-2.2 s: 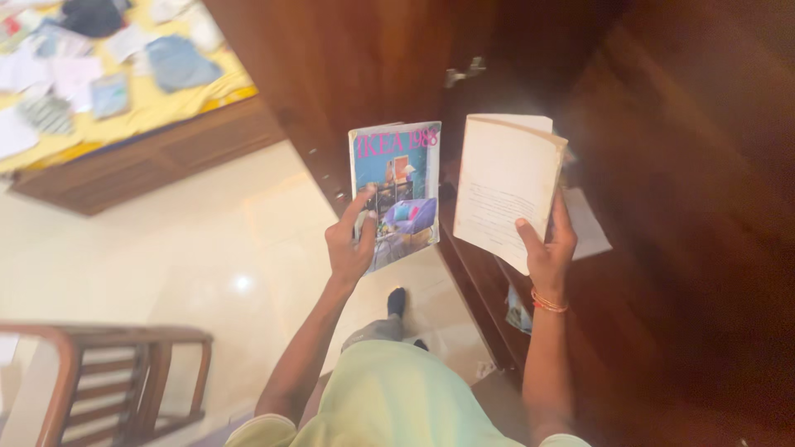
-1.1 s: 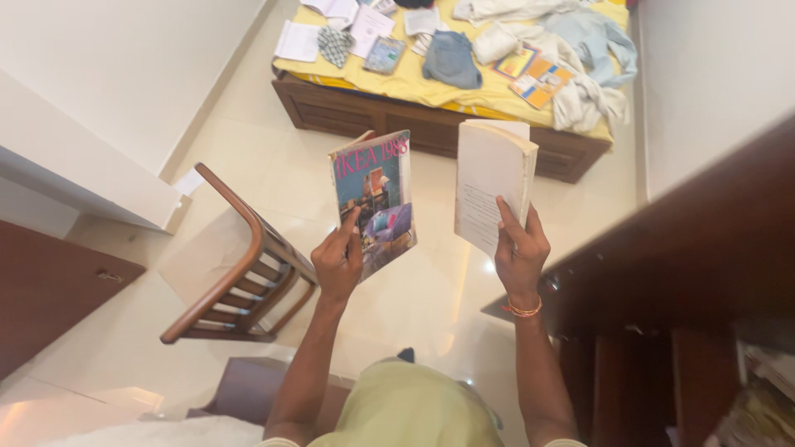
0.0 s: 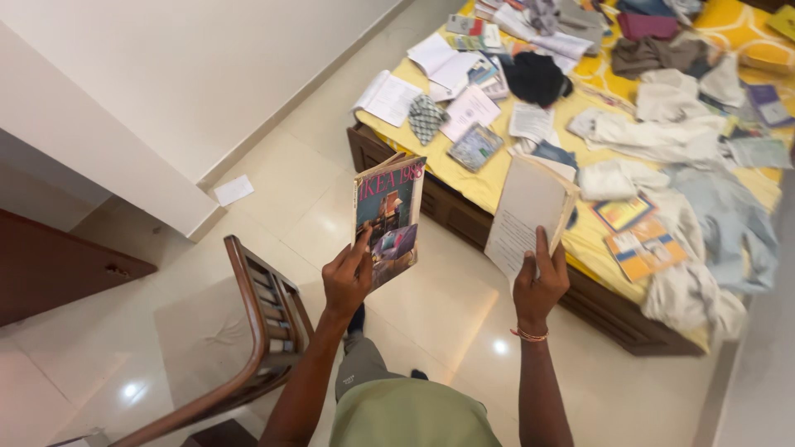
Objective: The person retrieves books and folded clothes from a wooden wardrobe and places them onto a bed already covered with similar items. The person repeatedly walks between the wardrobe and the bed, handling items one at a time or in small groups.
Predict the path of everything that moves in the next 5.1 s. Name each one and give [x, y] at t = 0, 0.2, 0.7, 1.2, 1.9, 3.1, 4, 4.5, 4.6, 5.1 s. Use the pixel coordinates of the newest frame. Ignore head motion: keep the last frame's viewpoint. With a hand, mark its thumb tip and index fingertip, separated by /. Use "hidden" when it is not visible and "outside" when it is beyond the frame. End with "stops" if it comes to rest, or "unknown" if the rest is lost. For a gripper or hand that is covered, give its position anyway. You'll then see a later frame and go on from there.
IKEA 1988 catalogue: [389, 221] [355, 170] [300, 38] outside outside outside outside outside outside outside
coverless cream paperback book: [529, 217] [493, 162] [428, 40] outside outside outside outside outside outside [506, 20]
left hand: [366, 249]/[367, 227] [333, 196]/[333, 174] [278, 65]/[279, 37] outside outside outside outside outside outside outside
right hand: [532, 255]/[541, 228] [496, 197]/[502, 170] [428, 75]/[431, 45] outside outside outside outside outside outside [495, 26]/[507, 29]

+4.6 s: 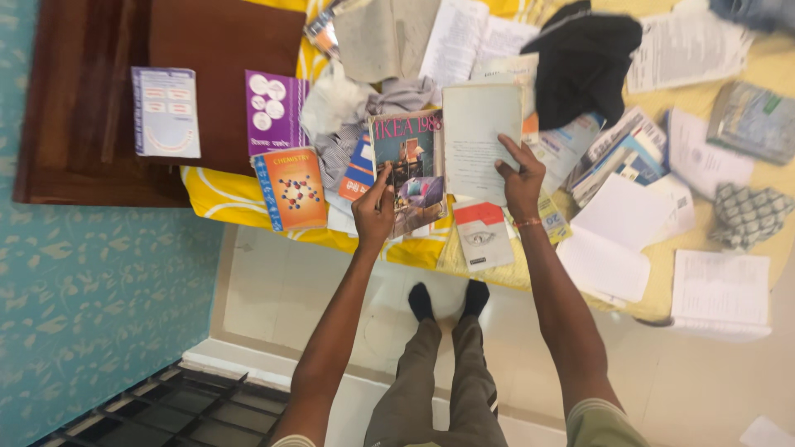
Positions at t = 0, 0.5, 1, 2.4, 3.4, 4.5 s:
IKEA 1988 catalogue: [409, 169] [401, 180] [386, 186] [370, 199] [370, 199] hidden
coverless cream paperback book: [482, 139] [477, 169] [479, 183] stops
left hand: [391, 185]/[386, 165] [385, 191]/[379, 178] [381, 208]/[363, 189] outside/[513, 443] outside outside
right hand: [496, 166]/[500, 135] [488, 184]/[494, 160] [488, 198]/[496, 180] outside/[780, 286] outside unknown

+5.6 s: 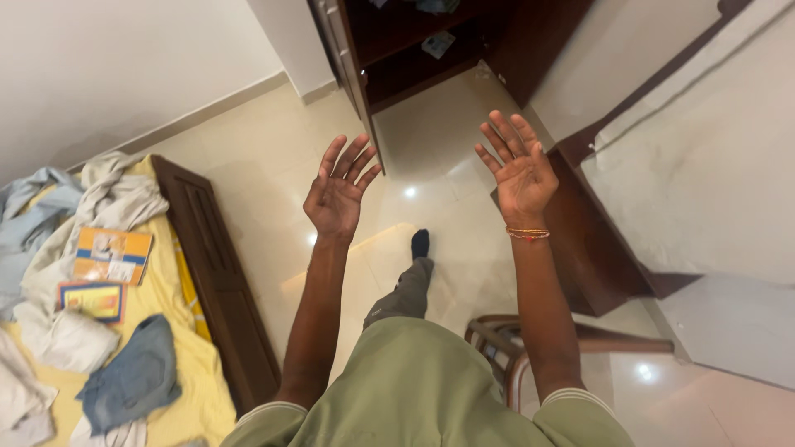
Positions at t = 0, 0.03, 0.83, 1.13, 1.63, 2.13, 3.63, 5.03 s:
left hand: [321, 169]/[342, 136] [325, 157]/[345, 125] outside outside outside outside outside outside
right hand: [538, 143]/[514, 116] [539, 130]/[515, 105] outside outside outside outside outside outside

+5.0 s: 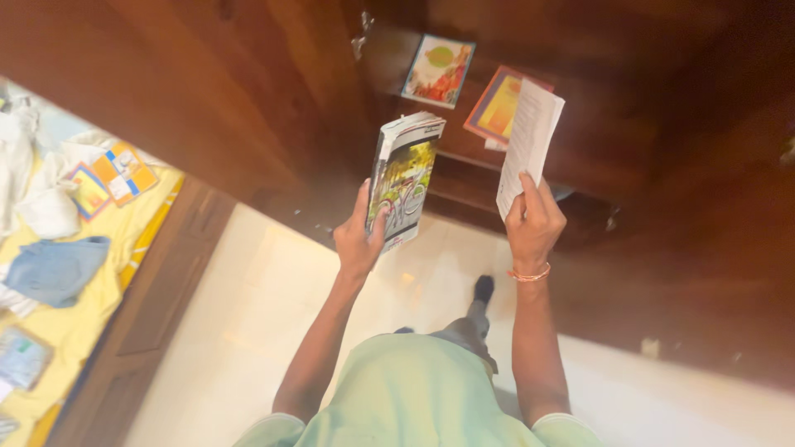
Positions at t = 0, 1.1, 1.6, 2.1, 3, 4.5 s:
notebook with bicycle cover: [405, 181] [272, 344] outside outside outside outside
white printed paper booklet: [528, 149] [415, 273] [214, 320] outside outside outside
left hand: [384, 208]/[364, 180] [251, 382]/[211, 363] outside outside outside outside
right hand: [529, 194]/[522, 173] [417, 351]/[404, 336] [216, 389]/[192, 385] outside outside outside

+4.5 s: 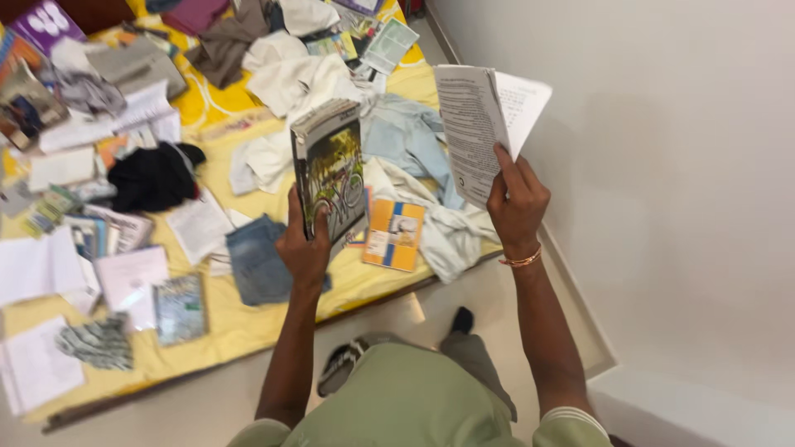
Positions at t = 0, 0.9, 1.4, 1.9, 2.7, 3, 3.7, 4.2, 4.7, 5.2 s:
notebook with bicycle cover: [332, 176] [429, 97] [438, 60] [401, 23] [319, 7] [304, 30] [317, 104] [326, 113] stops
white printed paper booklet: [479, 133] outside outside outside outside outside [290, 46] stops
left hand: [323, 206]/[292, 184] [463, 92]/[438, 78] [475, 40]/[451, 29] outside outside outside [319, 76]/[306, 93] [323, 73]/[310, 88] [331, 3]/[320, 20] outside
right hand: [508, 167]/[499, 143] outside outside outside outside outside [283, 17]/[276, 23] [291, 18]/[272, 18] outside outside

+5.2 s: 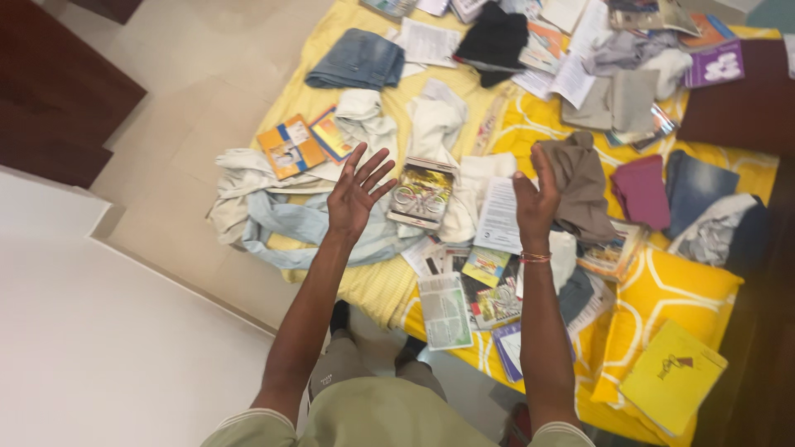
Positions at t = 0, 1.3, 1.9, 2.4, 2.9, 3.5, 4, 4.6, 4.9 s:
left hand: [349, 169]/[363, 144] [66, 73]/[113, 55] outside outside outside outside outside outside outside
right hand: [515, 172]/[535, 145] [309, 92]/[306, 61] [204, 26]/[202, 0] outside outside outside outside outside outside

